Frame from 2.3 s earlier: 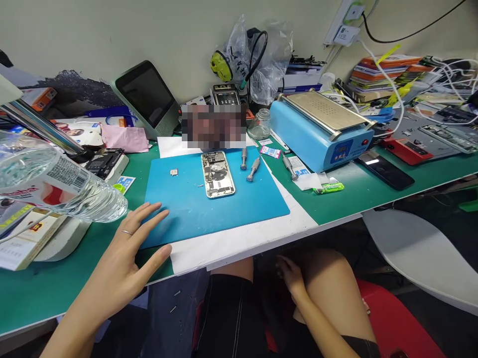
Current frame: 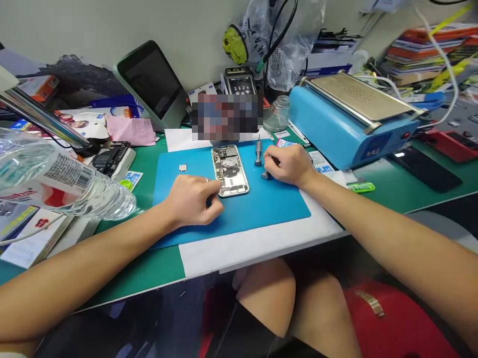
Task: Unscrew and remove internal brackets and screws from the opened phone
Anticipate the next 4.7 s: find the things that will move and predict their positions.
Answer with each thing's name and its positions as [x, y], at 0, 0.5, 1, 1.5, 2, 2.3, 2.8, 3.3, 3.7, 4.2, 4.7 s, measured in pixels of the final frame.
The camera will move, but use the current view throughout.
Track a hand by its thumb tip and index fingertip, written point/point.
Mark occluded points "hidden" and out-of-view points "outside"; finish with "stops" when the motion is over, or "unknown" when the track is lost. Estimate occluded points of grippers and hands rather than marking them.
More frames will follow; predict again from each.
gray precision screwdriver: [270, 168] [270, 168] [270, 168] [274, 166] [233, 144] [240, 153] [242, 153] [240, 160] [250, 152] [249, 152] [248, 158]
left hand: [214, 198]/[209, 203] [219, 197]/[210, 200] [226, 195]/[219, 190] [225, 199]/[221, 205] [228, 198]/[225, 210] [230, 197]/[226, 209] [228, 194]/[225, 207] [229, 193]/[236, 195] [231, 199]/[239, 189] [230, 205]/[239, 188] [233, 207]/[238, 188]
right hand: [268, 157]/[267, 163] [263, 158]/[267, 162] [262, 160]/[262, 151] [277, 156]/[272, 164] [236, 152]/[234, 117] [242, 160]/[240, 126] [245, 158]/[247, 123] [244, 167]/[242, 131] [248, 159]/[249, 125] [249, 161]/[248, 128] [248, 165]/[243, 134]

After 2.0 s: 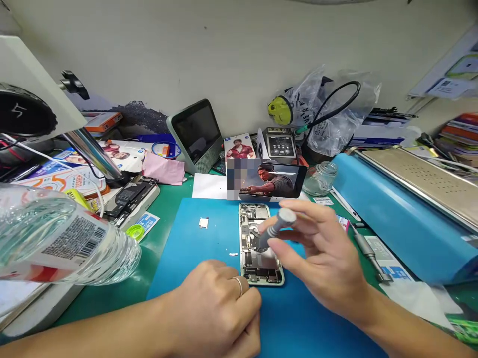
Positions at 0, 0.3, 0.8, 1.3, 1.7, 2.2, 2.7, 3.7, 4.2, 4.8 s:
gray precision screwdriver: [273, 229] [278, 236] [280, 236] [278, 247] [292, 238] [291, 239] [287, 245] [278, 252] [272, 255] [271, 259]
left hand: [252, 301]/[244, 319] [254, 296]/[245, 316] [252, 291]/[245, 312] [254, 288]/[262, 292] [254, 296]/[267, 282] [250, 303]/[265, 278] [254, 309]/[264, 277] [262, 312]/[264, 274] [262, 312]/[261, 279] [263, 312]/[258, 287]
right hand: [278, 242]/[286, 203] [279, 246]/[289, 211] [282, 242]/[298, 209] [280, 255]/[294, 224] [288, 246]/[302, 214] [288, 249]/[301, 218] [285, 252]/[292, 223] [277, 262]/[282, 234] [273, 266]/[275, 240] [266, 265]/[268, 239]

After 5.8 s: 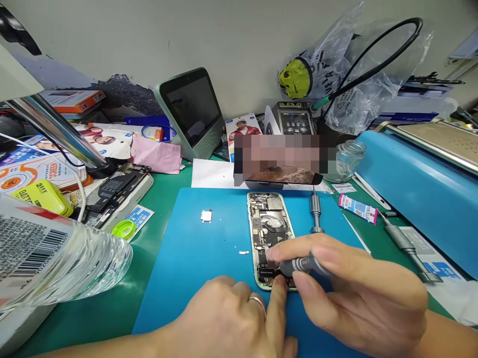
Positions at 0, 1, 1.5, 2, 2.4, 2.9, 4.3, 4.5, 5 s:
gray precision screwdriver: [302, 265] [305, 261] [306, 262] [304, 263] [303, 261] [303, 261] [301, 252] stops
left hand: [280, 324]/[271, 316] [285, 327]/[268, 310] [285, 326]/[269, 308] [285, 324]/[277, 291] [285, 326]/[280, 286] [286, 325]/[280, 283] stops
right hand: [297, 267]/[308, 244] [299, 264]/[311, 241] [301, 264]/[311, 245] [296, 265]/[306, 247] [300, 262]/[314, 240] [297, 263]/[313, 237] [296, 261]/[307, 222] [299, 266]/[311, 225] [293, 260]/[307, 218]

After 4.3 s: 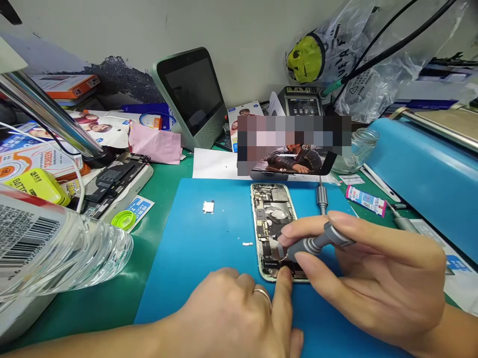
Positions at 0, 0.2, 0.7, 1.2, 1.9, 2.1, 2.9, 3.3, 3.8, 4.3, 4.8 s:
gray precision screwdriver: [314, 244] [316, 245] [315, 243] [320, 241] [340, 237] [348, 235] [408, 249] [421, 234] [393, 219] [371, 229] [365, 239]
left hand: [292, 319]/[286, 273] [292, 320]/[286, 272] [293, 319]/[285, 271] [292, 319]/[285, 271] [289, 320]/[289, 272] [287, 322]/[289, 276] [287, 333]/[289, 272] [289, 334]/[289, 271] [293, 327]/[288, 270] [304, 327]/[289, 269] [299, 327]/[289, 274]
right hand: [305, 253]/[325, 210] [308, 258]/[330, 214] [301, 252]/[325, 206] [303, 247]/[322, 204] [317, 244]/[356, 204] [320, 242]/[369, 203] unknown

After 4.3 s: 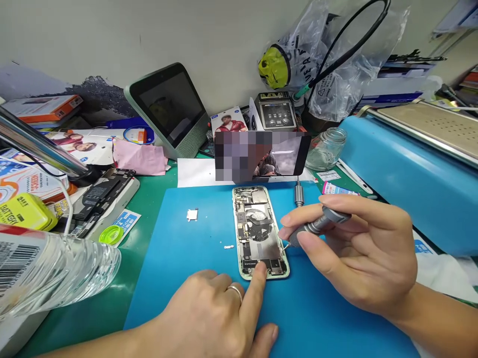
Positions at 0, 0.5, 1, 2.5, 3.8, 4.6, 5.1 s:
gray precision screwdriver: [315, 226] [312, 235] [307, 237] [313, 252] stops
right hand: [302, 235]/[324, 199] [297, 241]/[304, 216] [294, 241]/[302, 218] [296, 249]/[304, 241] [297, 247]/[302, 237] [297, 247]/[304, 237] [299, 248]/[308, 237]

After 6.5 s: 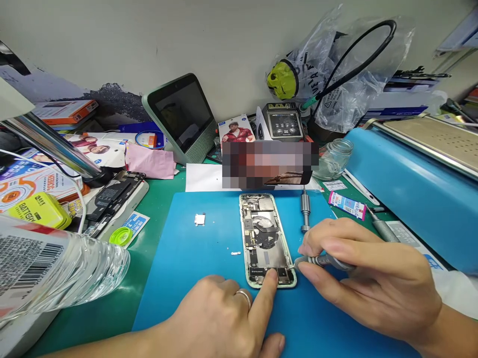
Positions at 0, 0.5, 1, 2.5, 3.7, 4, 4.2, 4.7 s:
right hand: [307, 258]/[323, 246] [306, 255]/[317, 242] [306, 256]/[319, 240] [305, 253]/[314, 236] [305, 252]/[314, 239] [305, 252]/[313, 237] [305, 252]/[314, 237] [305, 252]/[317, 237]

